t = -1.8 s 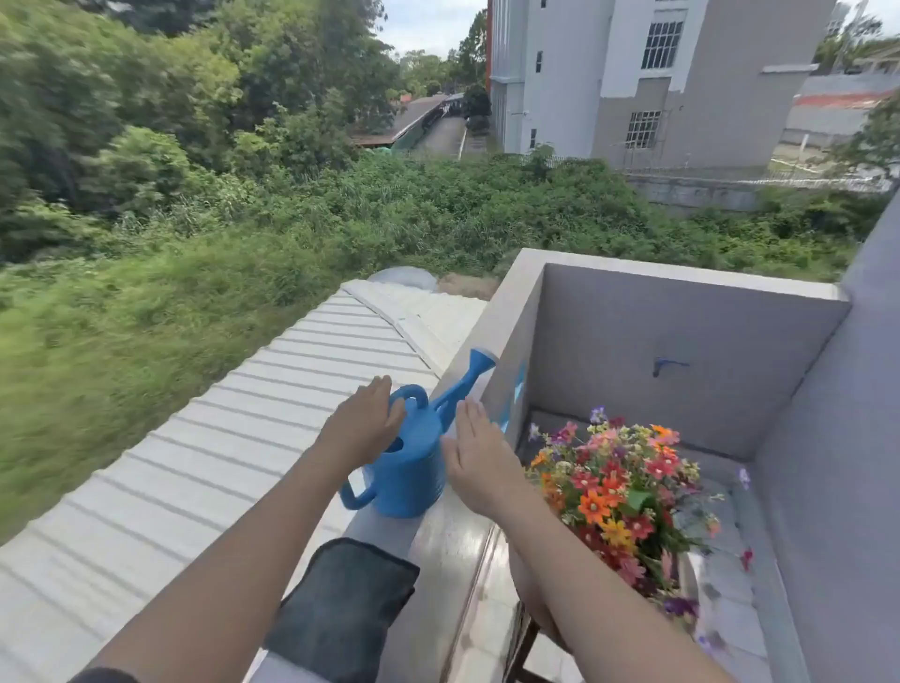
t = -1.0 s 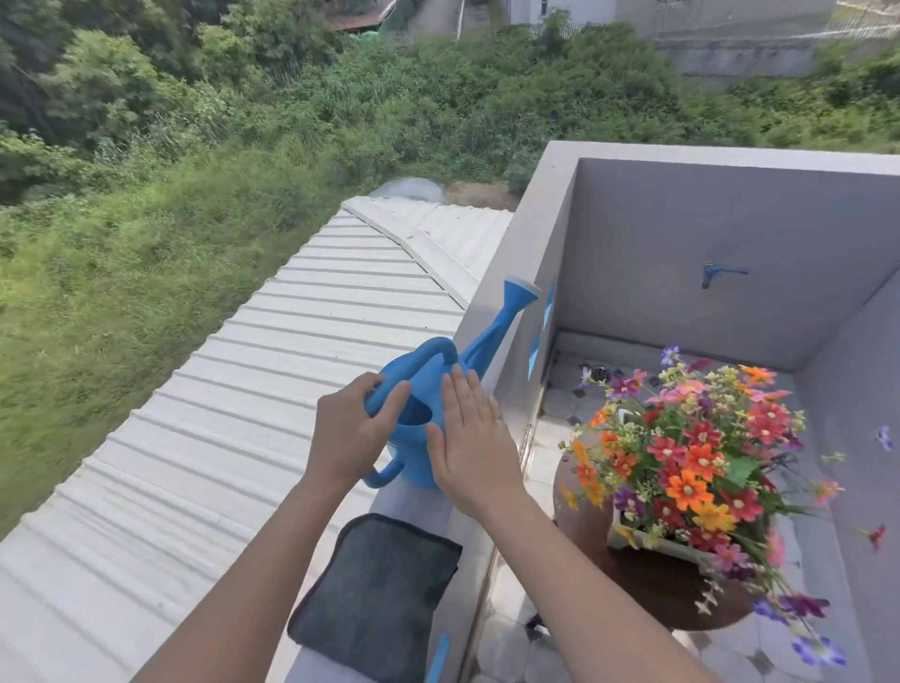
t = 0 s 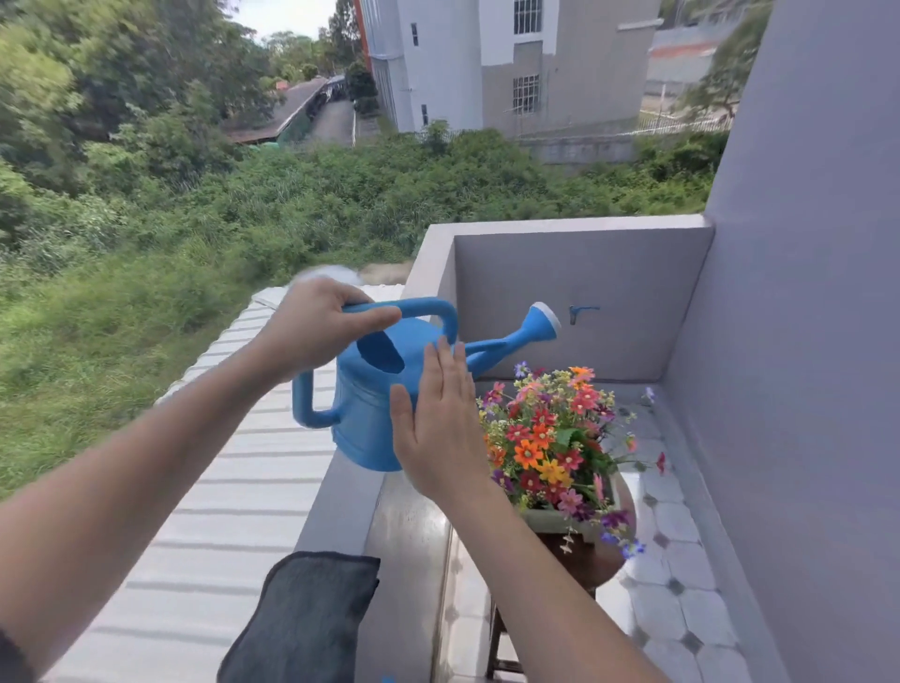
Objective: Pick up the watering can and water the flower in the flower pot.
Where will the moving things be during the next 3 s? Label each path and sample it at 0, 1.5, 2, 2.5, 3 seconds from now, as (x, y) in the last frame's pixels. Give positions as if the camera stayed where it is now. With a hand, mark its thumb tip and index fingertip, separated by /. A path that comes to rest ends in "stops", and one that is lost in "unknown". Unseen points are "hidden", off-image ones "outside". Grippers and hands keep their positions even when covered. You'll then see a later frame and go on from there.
blue watering can: (385, 394) (347, 410) (274, 440) (310, 467) (252, 516)
left hand: (397, 307)/(382, 330) (456, 336)/(414, 342) (402, 359)/(352, 371) (443, 378)/(392, 393) (409, 407)/(354, 426)
right hand: (395, 382)/(433, 337) (382, 413)/(438, 376) (318, 439)/(377, 396) (360, 459)/(413, 414) (328, 502)/(372, 448)

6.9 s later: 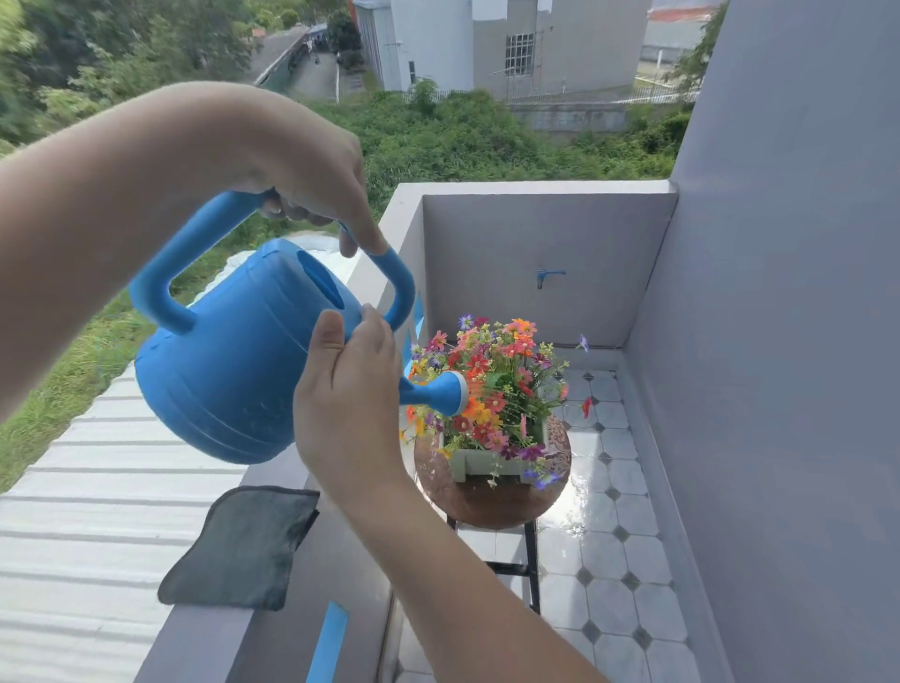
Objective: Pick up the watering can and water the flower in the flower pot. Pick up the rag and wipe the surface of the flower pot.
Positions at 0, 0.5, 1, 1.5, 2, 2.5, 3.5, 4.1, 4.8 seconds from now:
blue watering can: hidden (214, 334) (270, 348) (286, 380) (297, 371) (306, 380) stops
dark gray rag: (242, 549) (242, 549) (242, 549) (242, 549) (242, 549) (242, 549) (290, 511) (460, 471) (456, 483)

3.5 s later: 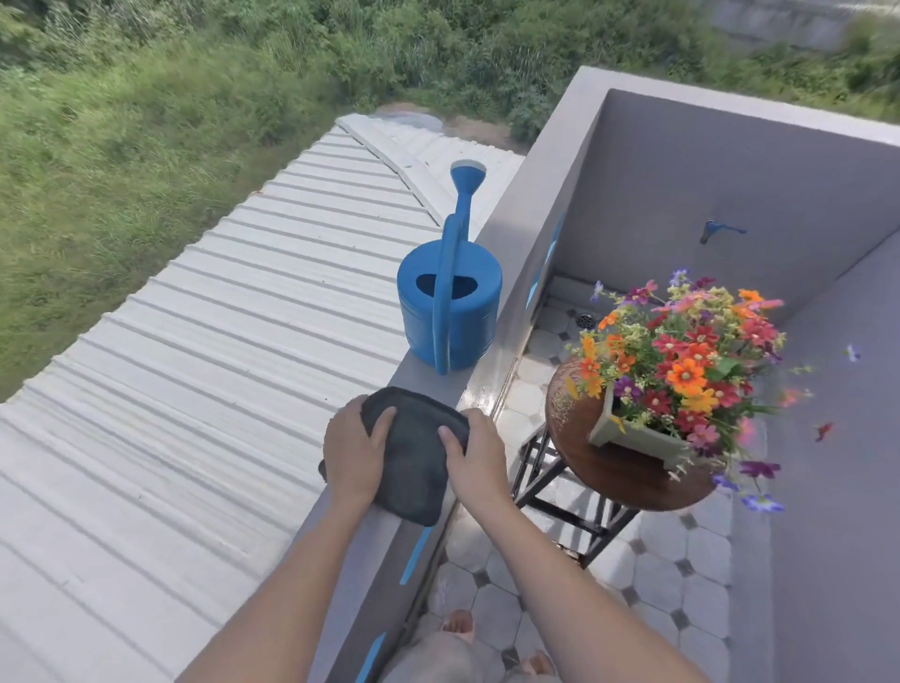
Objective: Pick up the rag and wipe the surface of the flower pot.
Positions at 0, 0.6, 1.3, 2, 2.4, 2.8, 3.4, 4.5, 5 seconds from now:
dark gray rag: (411, 451) (634, 505) (597, 493) (568, 445) (583, 411) (589, 352) (615, 356) (634, 340) (673, 380)
pale green flower pot with colorful flowers: (672, 387) (672, 387) (672, 387) (636, 402) (641, 374) (647, 360) (680, 351) (683, 341) (683, 335)
left hand: (387, 406)/(373, 397) (629, 539)/(619, 479) (565, 483)/(601, 476) (568, 426)/(578, 425) (568, 365)/(556, 361) (600, 357)/(567, 353) (613, 377)/(616, 350) (620, 366)/(650, 340) (665, 398)/(685, 395)
right hand: (446, 424)/(455, 421) (677, 470)/(679, 460) (780, 461)/(762, 446) (690, 480)/(677, 486) (697, 434)/(681, 456) (686, 395)/(672, 401) (700, 365)/(729, 393) (704, 351)/(734, 376) (705, 346)/(735, 371)

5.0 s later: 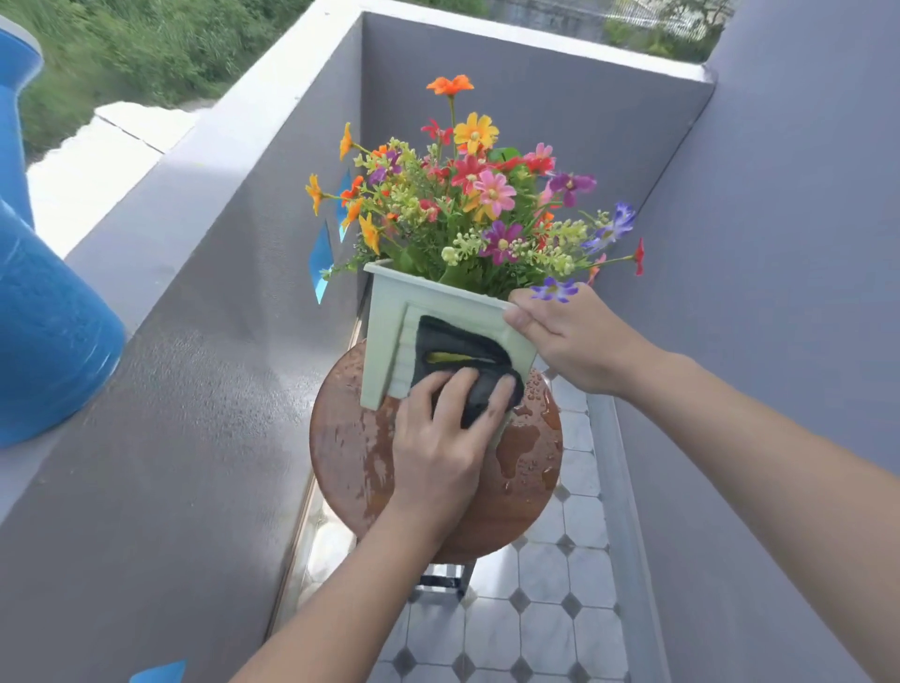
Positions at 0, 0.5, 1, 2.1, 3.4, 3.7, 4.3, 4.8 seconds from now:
dark gray rag: (464, 366) (359, 310) (365, 301) (343, 375) (371, 352) (389, 309) (417, 354) (417, 378)
pale green flower pot with colorful flowers: (461, 293) (459, 293) (464, 291) (466, 310) (486, 319) (480, 316) (479, 316) (477, 301)
left hand: (466, 393)/(497, 380) (370, 339)/(354, 286) (339, 260)/(357, 278) (392, 305)/(360, 319) (369, 339)/(362, 371) (386, 294)/(377, 327) (435, 377)/(423, 358) (450, 392)/(405, 364)
right hand: (502, 305)/(541, 333) (503, 307)/(542, 337) (499, 304)/(538, 338) (444, 331)/(466, 351) (529, 332)/(544, 371) (517, 331)/(534, 370) (520, 320)/(542, 360) (509, 311)/(532, 349)

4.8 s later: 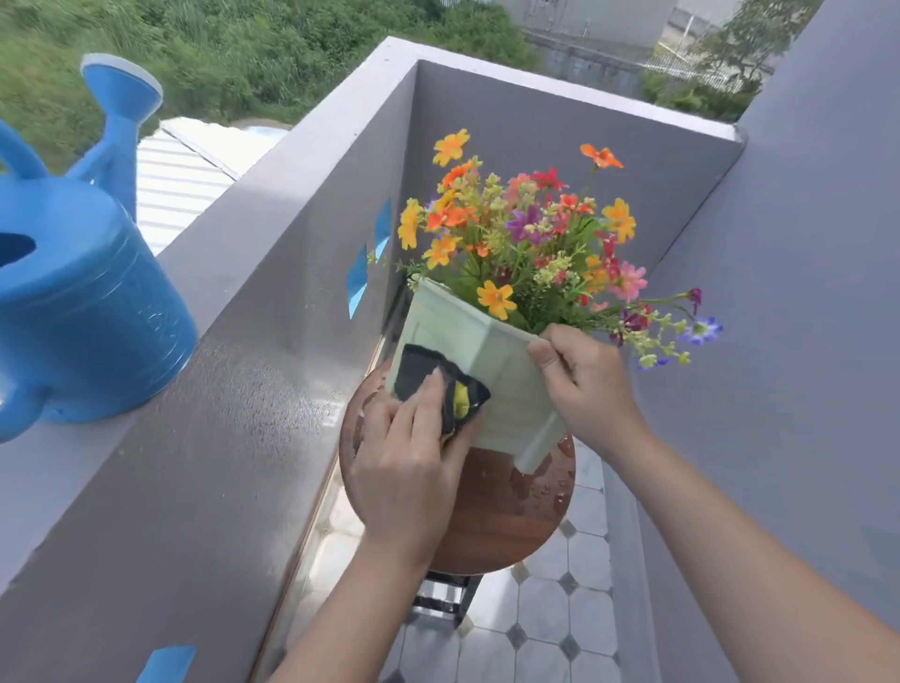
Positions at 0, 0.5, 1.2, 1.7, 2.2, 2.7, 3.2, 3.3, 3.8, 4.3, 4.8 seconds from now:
dark gray rag: (442, 387) (449, 384) (401, 331) (392, 348) (434, 368) (456, 390) (466, 349) (479, 346) (458, 353) (482, 364) (484, 368)
pale green flower pot with colorful flowers: (503, 321) (506, 313) (512, 314) (514, 334) (539, 344) (531, 346) (548, 356) (549, 357) (545, 359) (550, 345) (540, 341)
left hand: (471, 403)/(431, 373) (464, 403)/(438, 368) (405, 267)/(403, 308) (441, 292)/(418, 309) (459, 306)/(431, 326) (463, 312)/(437, 360) (473, 342)/(462, 353) (474, 342)/(474, 344) (453, 340)/(462, 363) (500, 379)/(500, 347) (483, 399)/(496, 358)
right hand: (531, 334)/(551, 370) (545, 327)/(564, 360) (565, 322)/(583, 359) (595, 344)/(578, 366) (563, 405)/(579, 369) (553, 370)/(544, 378) (578, 365)/(574, 374) (577, 365)/(573, 378) (581, 368)/(567, 377) (595, 351)/(585, 363) (568, 354)/(558, 358)

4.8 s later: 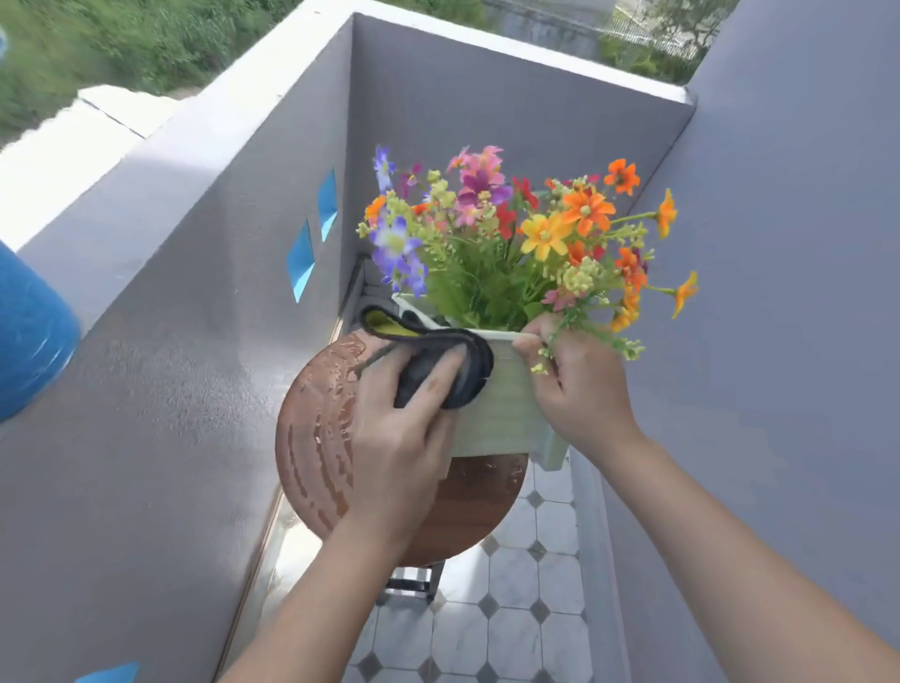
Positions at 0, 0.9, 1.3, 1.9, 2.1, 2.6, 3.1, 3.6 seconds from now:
dark gray rag: (439, 360) (384, 357) (374, 371) (400, 363) (423, 330) (408, 392) (401, 356) (399, 398)
pale green flower pot with colorful flowers: (499, 327) (496, 345) (486, 337) (486, 338) (493, 338) (501, 343) (502, 341) (497, 337)
left hand: (440, 393)/(451, 349) (390, 277)/(405, 314) (373, 307)/(365, 324) (374, 304)/(370, 332) (390, 302)/(388, 344) (380, 296)/(417, 347) (403, 348)/(414, 324) (400, 351)/(408, 373)
right hand: (529, 339)/(518, 344) (531, 355)/(529, 373) (545, 334)/(528, 346) (501, 386)/(505, 360) (516, 374)/(520, 390) (553, 356)/(559, 381) (557, 358)/(562, 383) (549, 349)/(557, 375)

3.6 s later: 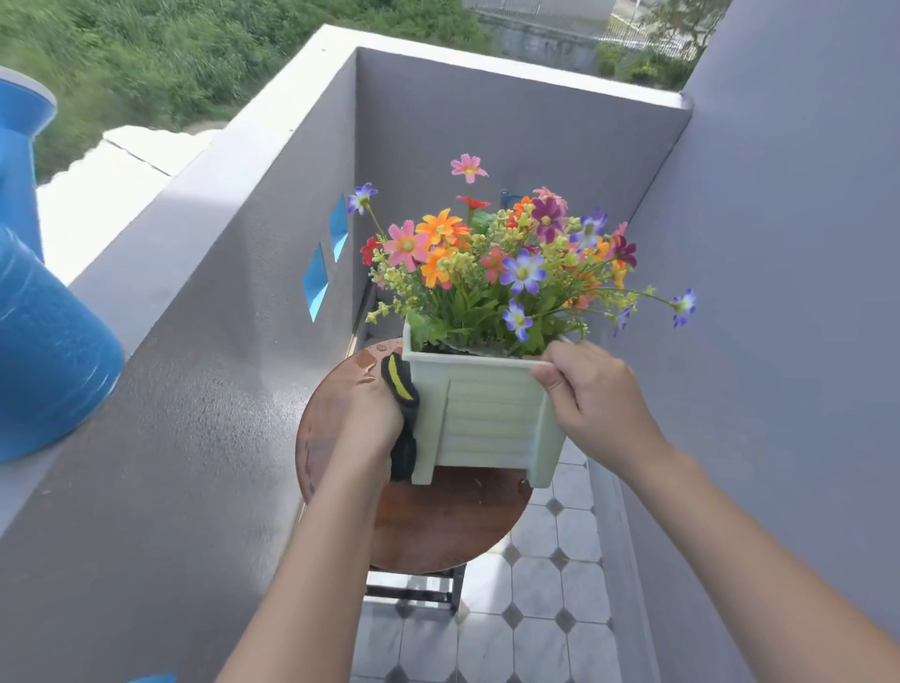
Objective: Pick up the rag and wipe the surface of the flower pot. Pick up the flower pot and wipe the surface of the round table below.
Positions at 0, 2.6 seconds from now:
dark gray rag: (401, 411) (473, 446)
pale green flower pot with colorful flowers: (488, 349) (701, 369)
left hand: (400, 366)/(408, 387) (500, 466)/(485, 449)
right hand: (537, 359)/(548, 383) (730, 439)/(716, 436)

